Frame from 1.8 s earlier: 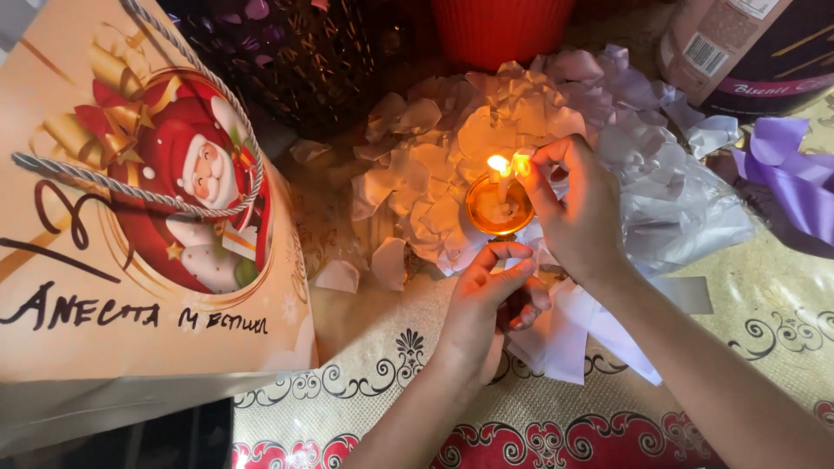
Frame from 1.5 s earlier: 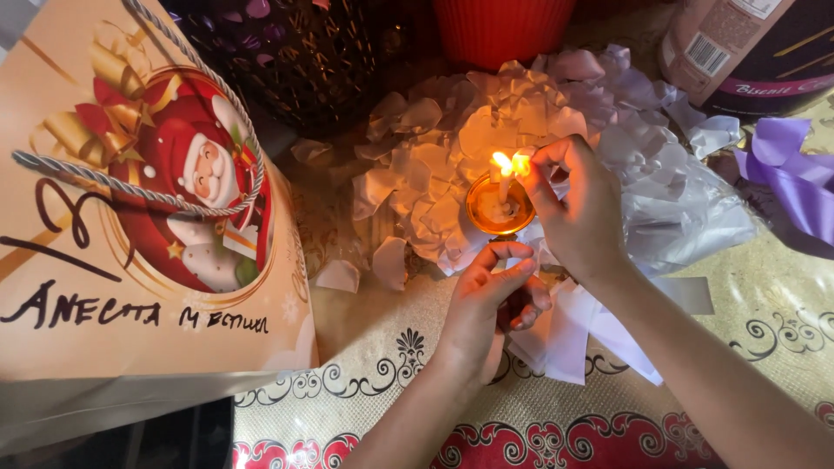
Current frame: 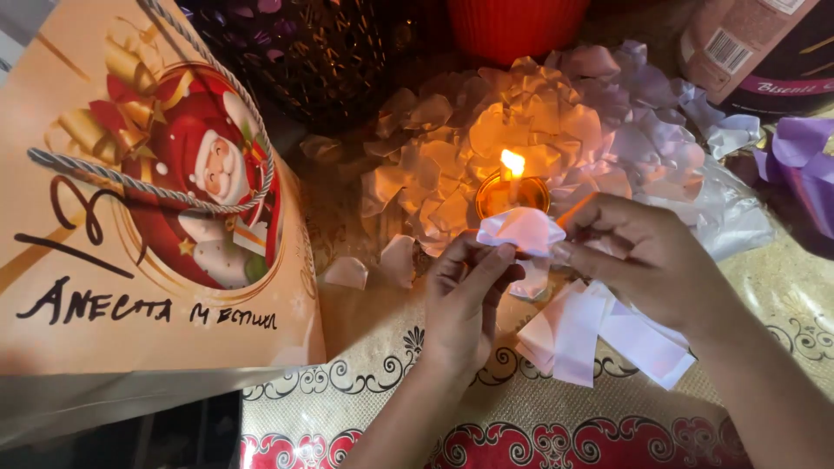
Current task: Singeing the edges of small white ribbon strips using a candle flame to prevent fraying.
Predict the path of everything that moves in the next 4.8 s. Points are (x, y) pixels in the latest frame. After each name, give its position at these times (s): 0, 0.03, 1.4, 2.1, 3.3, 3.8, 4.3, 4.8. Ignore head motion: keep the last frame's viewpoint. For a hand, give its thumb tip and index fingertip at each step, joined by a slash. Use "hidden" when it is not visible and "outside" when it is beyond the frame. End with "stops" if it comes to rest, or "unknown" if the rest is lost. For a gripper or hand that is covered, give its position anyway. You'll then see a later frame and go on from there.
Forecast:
white ribbon strip: (521, 231) (520, 232) (504, 243) (594, 123) (570, 116) stops
left hand: (505, 252)/(497, 251) (505, 252)/(499, 250) (525, 257)/(486, 241) (552, 283)/(544, 270) (491, 242)/(505, 234) (533, 253)/(520, 250) (528, 252)/(510, 256) (540, 253)/(517, 254)
right hand: (560, 257)/(561, 243) (559, 257)/(560, 243) (542, 259)/(546, 261) (630, 153)/(622, 141) (551, 252)/(547, 260) (548, 252)/(544, 263) (550, 265)/(531, 259) (539, 257)/(542, 259)

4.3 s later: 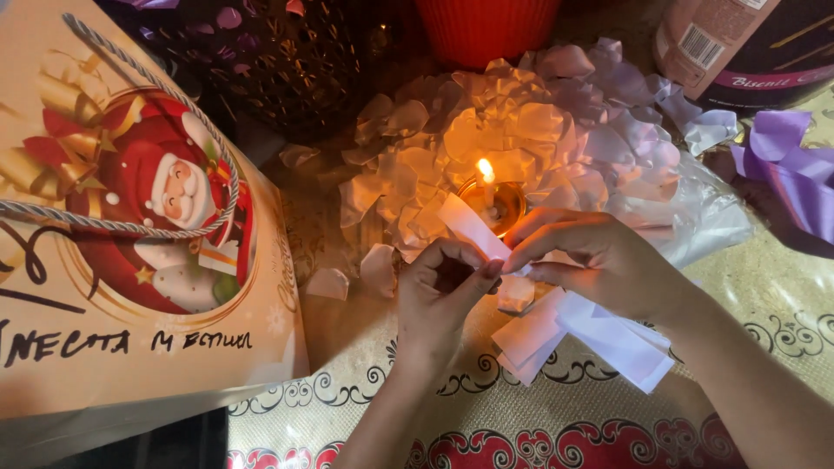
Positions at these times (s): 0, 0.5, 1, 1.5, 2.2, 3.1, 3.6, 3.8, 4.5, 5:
white ribbon strip: (474, 231) (477, 229) (483, 248) (456, 242) (507, 210) (496, 203) (501, 209) (494, 218) (446, 257) (430, 272)
left hand: (501, 262)/(484, 267) (512, 263)/(491, 264) (512, 268)/(494, 268) (482, 258)/(473, 261) (520, 277)/(504, 229) (516, 275)/(495, 218) (513, 275)/(508, 228) (473, 263)/(484, 232) (496, 271)/(484, 249) (466, 263)/(464, 263)
right hand: (522, 275)/(502, 270) (511, 267)/(514, 269) (516, 279)/(534, 254) (501, 263)/(495, 258) (513, 188)/(521, 186) (509, 193)/(521, 189) (509, 197)/(519, 196) (511, 196)/(523, 191) (497, 261)/(502, 261) (481, 279)/(486, 281)

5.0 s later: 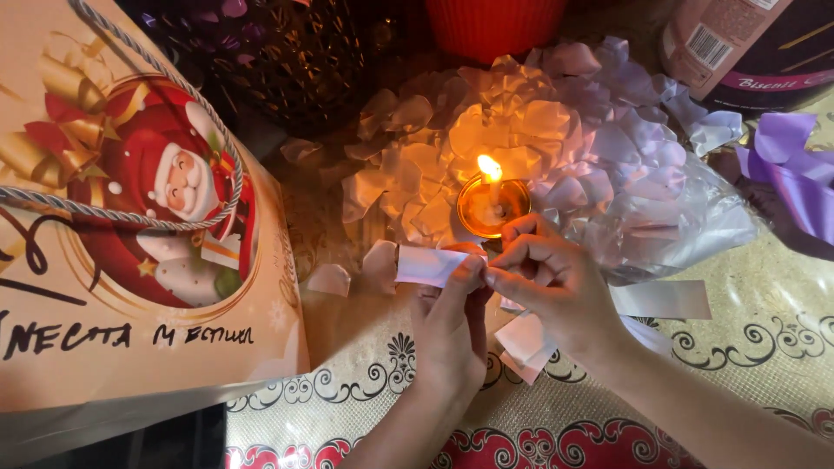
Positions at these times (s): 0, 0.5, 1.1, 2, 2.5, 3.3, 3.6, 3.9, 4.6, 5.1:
white ribbon strip: (437, 267) (502, 244) (493, 224) (513, 219) (512, 231) (482, 245) (483, 248) (509, 244) (514, 180) (508, 177)
left hand: (474, 259)/(471, 259) (488, 254)/(467, 216) (479, 253)/(477, 226) (489, 260)/(515, 255) (509, 267)/(492, 264) (486, 256)/(468, 256) (488, 253)/(466, 234) (500, 260)/(498, 247) (520, 269)/(520, 260) (516, 269)/(518, 259)
right hand: (488, 276)/(493, 277) (527, 234)/(532, 235) (514, 252)/(499, 250) (518, 260)/(547, 233) (521, 266)/(544, 237) (498, 263)/(506, 262) (500, 269)/(503, 266) (516, 246)/(515, 245) (519, 187)/(532, 188) (513, 182)/(523, 184)

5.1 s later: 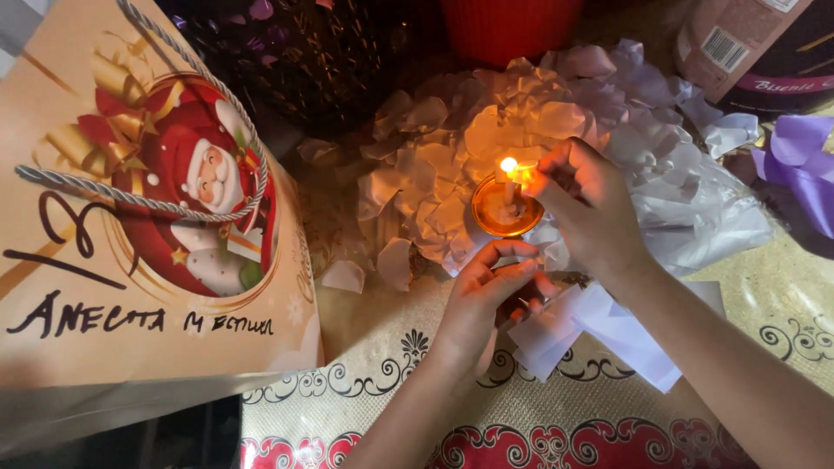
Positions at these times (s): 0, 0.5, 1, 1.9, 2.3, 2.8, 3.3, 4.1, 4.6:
white ribbon strip: (524, 175) (525, 171) (523, 170) (537, 202) (515, 249) (512, 249) (507, 248) (579, 174) (602, 135)
left hand: (531, 265)/(533, 255) (527, 264)/(529, 254) (527, 263)/(530, 254) (514, 252)/(547, 261) (507, 254)/(503, 253) (508, 248)/(522, 254) (524, 259)/(507, 237) (525, 274)/(520, 244) (558, 328)/(548, 309)
right hand: (529, 179)/(538, 181) (531, 179)/(540, 181) (528, 176)/(536, 177) (548, 195)/(548, 198) (549, 264)/(548, 257) (544, 267)/(546, 260) (536, 273)/(542, 263) (617, 203)/(605, 198) (659, 179)/(645, 165)

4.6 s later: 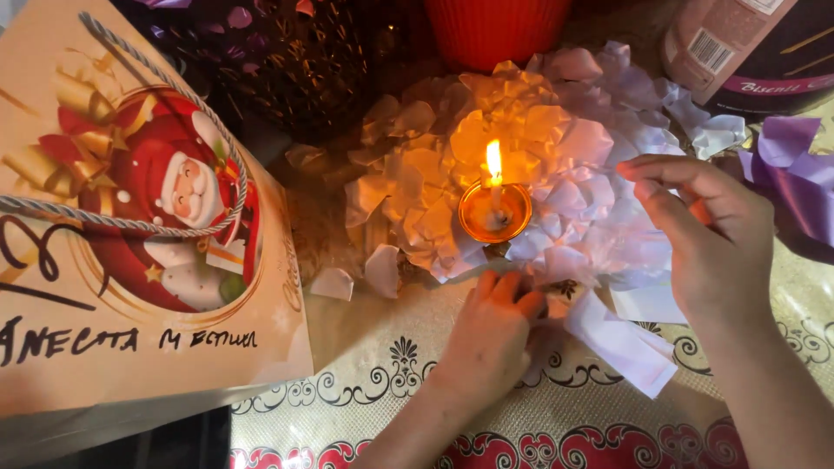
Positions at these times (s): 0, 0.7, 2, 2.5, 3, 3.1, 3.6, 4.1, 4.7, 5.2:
white ribbon strip: (553, 307) (523, 260) (492, 236) (500, 239) (496, 237) (498, 238) (508, 240) (502, 235) (500, 242) (485, 244)
left hand: (547, 334)/(538, 315) (494, 264)/(483, 230) (508, 268)/(499, 273) (518, 279)/(501, 267) (521, 273)/(498, 269) (523, 275)/(499, 273) (526, 269)/(503, 260) (517, 267)/(494, 269) (512, 272)/(502, 262) (505, 274)/(503, 280)
right hand: (644, 185)/(630, 172) (554, 264)/(548, 252) (539, 275)/(522, 271) (541, 282)/(527, 280) (534, 283)/(532, 279) (531, 281)/(533, 276) (524, 277)/(546, 263) (516, 278)/(529, 256) (525, 279)/(543, 258) (526, 275)/(522, 271)

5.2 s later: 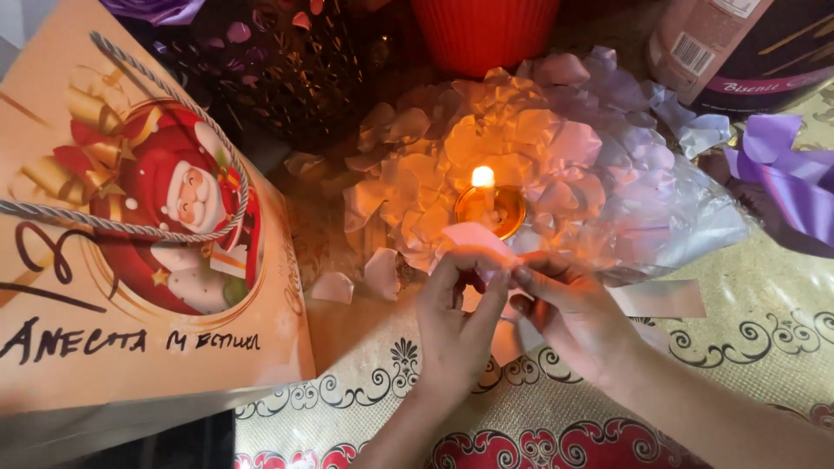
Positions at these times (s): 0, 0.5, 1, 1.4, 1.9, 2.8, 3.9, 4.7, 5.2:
white ribbon strip: (480, 245) (521, 223) (502, 200) (501, 201) (502, 202) (458, 257) (479, 249) (480, 223) (490, 221)
left hand: (499, 272)/(497, 278) (523, 286)/(518, 237) (530, 299)/(507, 210) (528, 297)/(505, 208) (528, 298)/(523, 219) (500, 274)/(495, 248) (460, 250)/(444, 219) (467, 255)/(469, 229) (481, 261)/(476, 234)
right hand: (521, 274)/(517, 270) (528, 207)/(533, 211) (510, 180)/(517, 188) (508, 180)/(512, 188) (508, 189)/(513, 197) (512, 268)/(512, 254) (523, 248)/(521, 245) (508, 257)/(491, 253) (513, 260)/(510, 248)

